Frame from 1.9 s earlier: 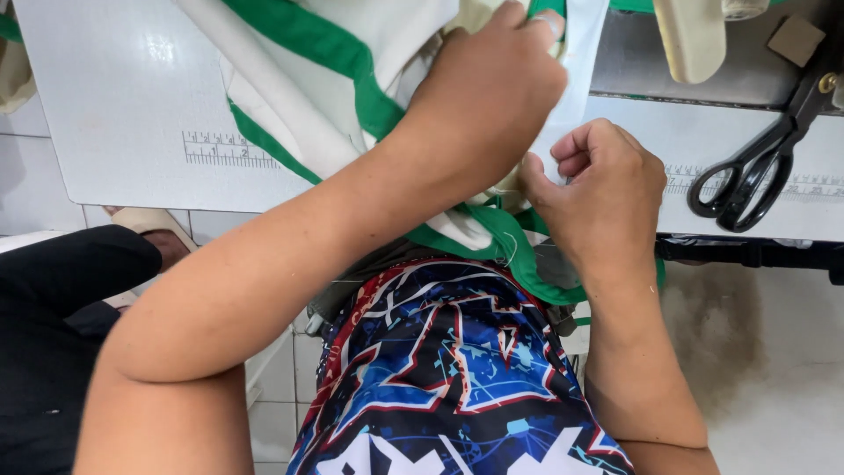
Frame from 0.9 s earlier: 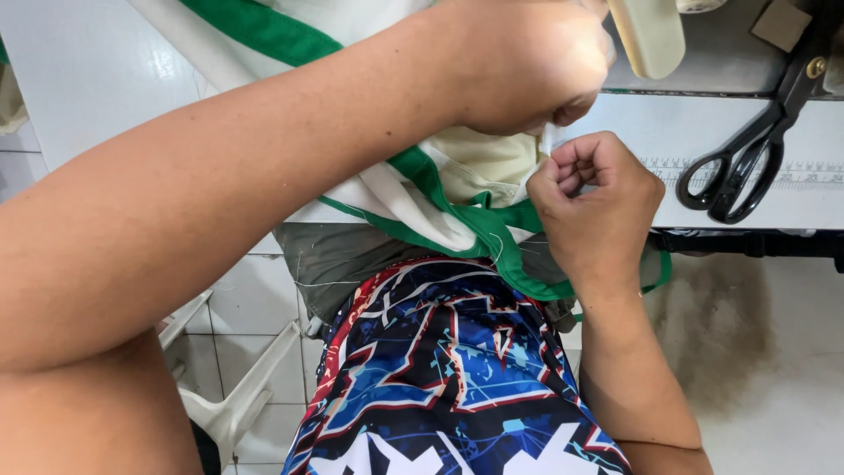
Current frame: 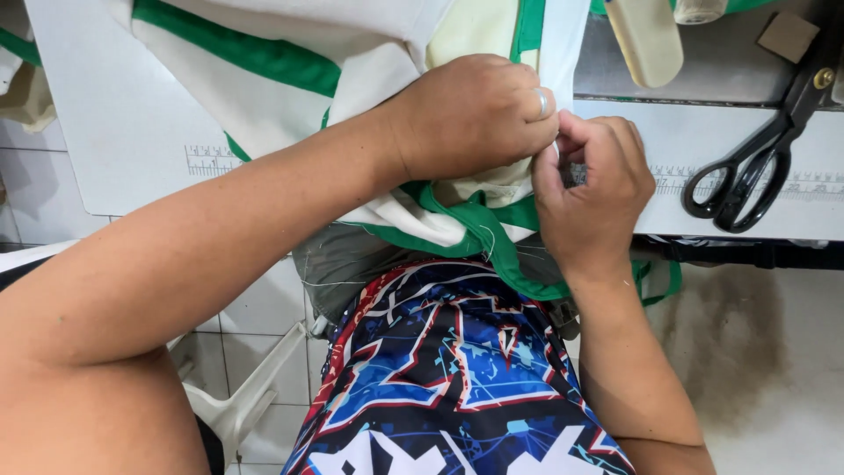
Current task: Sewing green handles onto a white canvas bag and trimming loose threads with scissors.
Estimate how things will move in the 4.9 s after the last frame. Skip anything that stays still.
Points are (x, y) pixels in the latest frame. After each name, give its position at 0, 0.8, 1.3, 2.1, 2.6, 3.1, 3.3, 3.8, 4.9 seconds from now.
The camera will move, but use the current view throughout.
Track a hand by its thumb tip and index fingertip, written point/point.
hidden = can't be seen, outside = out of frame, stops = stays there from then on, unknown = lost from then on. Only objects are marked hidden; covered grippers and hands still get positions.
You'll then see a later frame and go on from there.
white canvas bag with green handles: (382, 92) (374, 89) (371, 90) (365, 83) (364, 72) (362, 58) (368, 102) (367, 105) (376, 101)
left hand: (526, 117)/(511, 135) (517, 131)/(520, 73) (544, 116)/(518, 79) (554, 93)/(517, 54) unknown
right hand: (560, 141)/(558, 133) (537, 139)/(530, 135) (563, 85)/(570, 49) (558, 81)/(567, 29) unknown

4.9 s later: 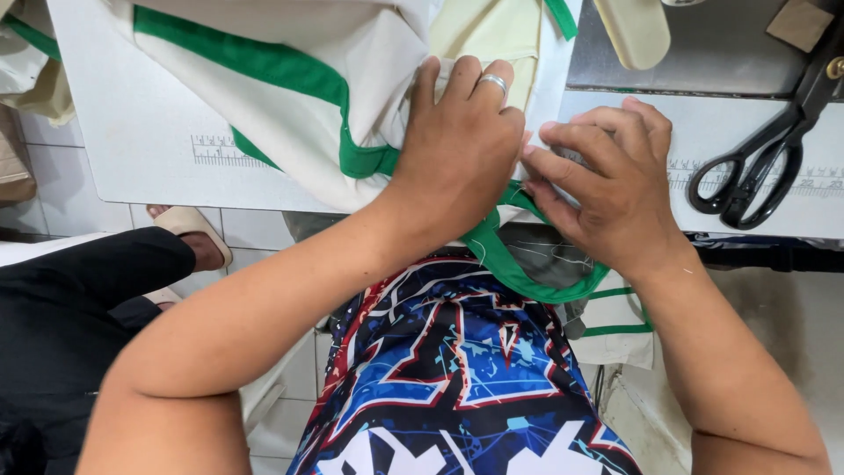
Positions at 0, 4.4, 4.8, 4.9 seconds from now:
white canvas bag with green handles: (376, 92) (367, 62) (342, 53) (348, 51)
right hand: (525, 166)/(530, 156) (575, 44)/(571, 35) (515, 156)/(531, 118) (526, 143)/(536, 125)

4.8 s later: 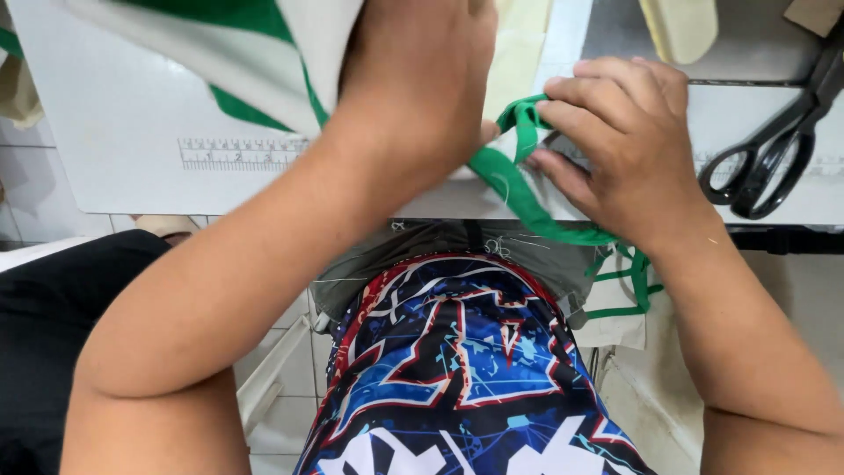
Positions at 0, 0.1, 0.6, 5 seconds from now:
white canvas bag with green handles: (343, 46) (350, 44) (360, 53) (181, 73)
right hand: (528, 153)/(546, 113) (540, 140)/(552, 120) (563, 118)/(562, 80) (780, 122)/(800, 91)

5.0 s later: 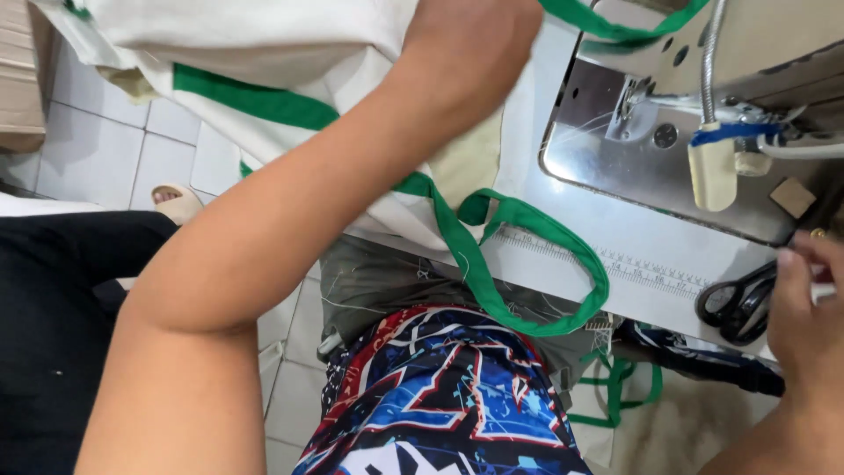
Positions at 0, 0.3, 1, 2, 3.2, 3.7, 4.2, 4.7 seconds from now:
white canvas bag with green handles: (356, 92) (354, 77) (357, 92) (347, 91) (347, 92) (345, 89) (344, 89) (346, 62)
large black tailor scissors: (752, 293) (752, 293) (752, 293) (752, 293) (752, 293) (752, 293) (752, 293) (781, 275)
small brown cardboard piece: (793, 198) (719, 152) (515, 27) (508, 29) (517, 41) (516, 41) (518, 39) (715, 238)
left hand: (482, 42)/(498, 47) (528, 93)/outside (524, 96)/outside (523, 96)/outside (524, 97)/outside (524, 97)/outside (523, 96)/outside (541, 131)/(528, 121)
right hand: (786, 254)/(801, 235) (780, 200)/(799, 187) (519, 15)/(524, 10) (509, 14)/(515, 13) (514, 25)/(530, 15) (511, 25)/(528, 15) (516, 26)/(528, 16) (724, 240)/(748, 228)

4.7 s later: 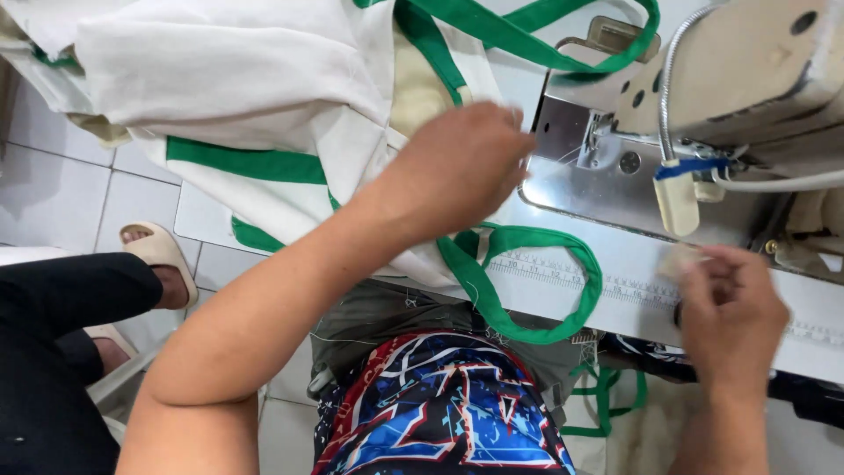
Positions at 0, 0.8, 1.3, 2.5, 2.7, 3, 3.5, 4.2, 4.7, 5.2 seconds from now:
white canvas bag with green handles: (330, 119) (353, 128) (341, 126) (351, 140) (362, 114) (401, 120) (423, 141) (392, 146) (359, 162) (358, 157)
large black tailor scissors: (732, 263) (761, 272) (641, 275) (633, 315) (592, 357) (557, 286) (565, 293) (587, 315) (589, 280) (619, 279)
small brown cardboard piece: (681, 261) (733, 250) stops
left hand: (516, 175)/(504, 166) (526, 178)/(521, 200) (495, 219)/(499, 216) (497, 295)/(485, 266) (465, 234)/(472, 202) (465, 176)/(464, 181) (475, 185)/(473, 198) (471, 303)/(520, 266) (493, 306)/(502, 306) (488, 308)/(498, 306)
right hand: (688, 264)/(708, 252) (741, 328)/(760, 320) (678, 362)/(695, 323) (650, 411)/(655, 396) (637, 432)/(586, 413) (555, 381)/(524, 373) (524, 371)/(546, 362) (595, 403)/(600, 394) (613, 369)/(644, 358) (639, 371)/(674, 321)

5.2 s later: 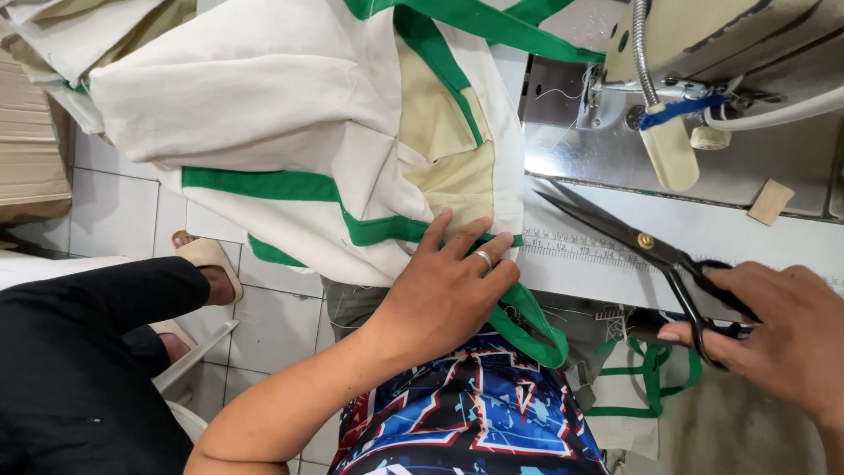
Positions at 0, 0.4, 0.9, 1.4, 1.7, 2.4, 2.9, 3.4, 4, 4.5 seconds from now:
white canvas bag with green handles: (336, 132) (339, 132) (336, 136) (340, 144) (328, 133) (346, 135) (345, 138) (346, 155) (284, 159) (153, 49)
large black tailor scissors: (645, 241) (602, 251) (688, 255) (743, 182) (745, 181) (758, 224) (777, 292) stops
small black thread snips: hidden hidden hidden hidden hidden (636, 217) (552, 236) hidden hidden hidden
left hand: (489, 278)/(499, 274) (498, 313)/(502, 275) (498, 236)/(491, 216) (466, 302)/(461, 305) (518, 257)/(516, 217) (499, 217)/(498, 233) (511, 219)/(506, 228) (440, 142)/(381, 115) (244, 153)/(227, 155) outside
right hand: (672, 339)/(712, 283) (673, 332)/(680, 280) (698, 332)/(728, 310) (746, 275)/(777, 242) (738, 249)/(765, 228) (655, 228)/(658, 236) (554, 249)/(582, 252) (717, 169)/(725, 161) (432, 174)/(467, 170) (475, 9)/(529, 24)

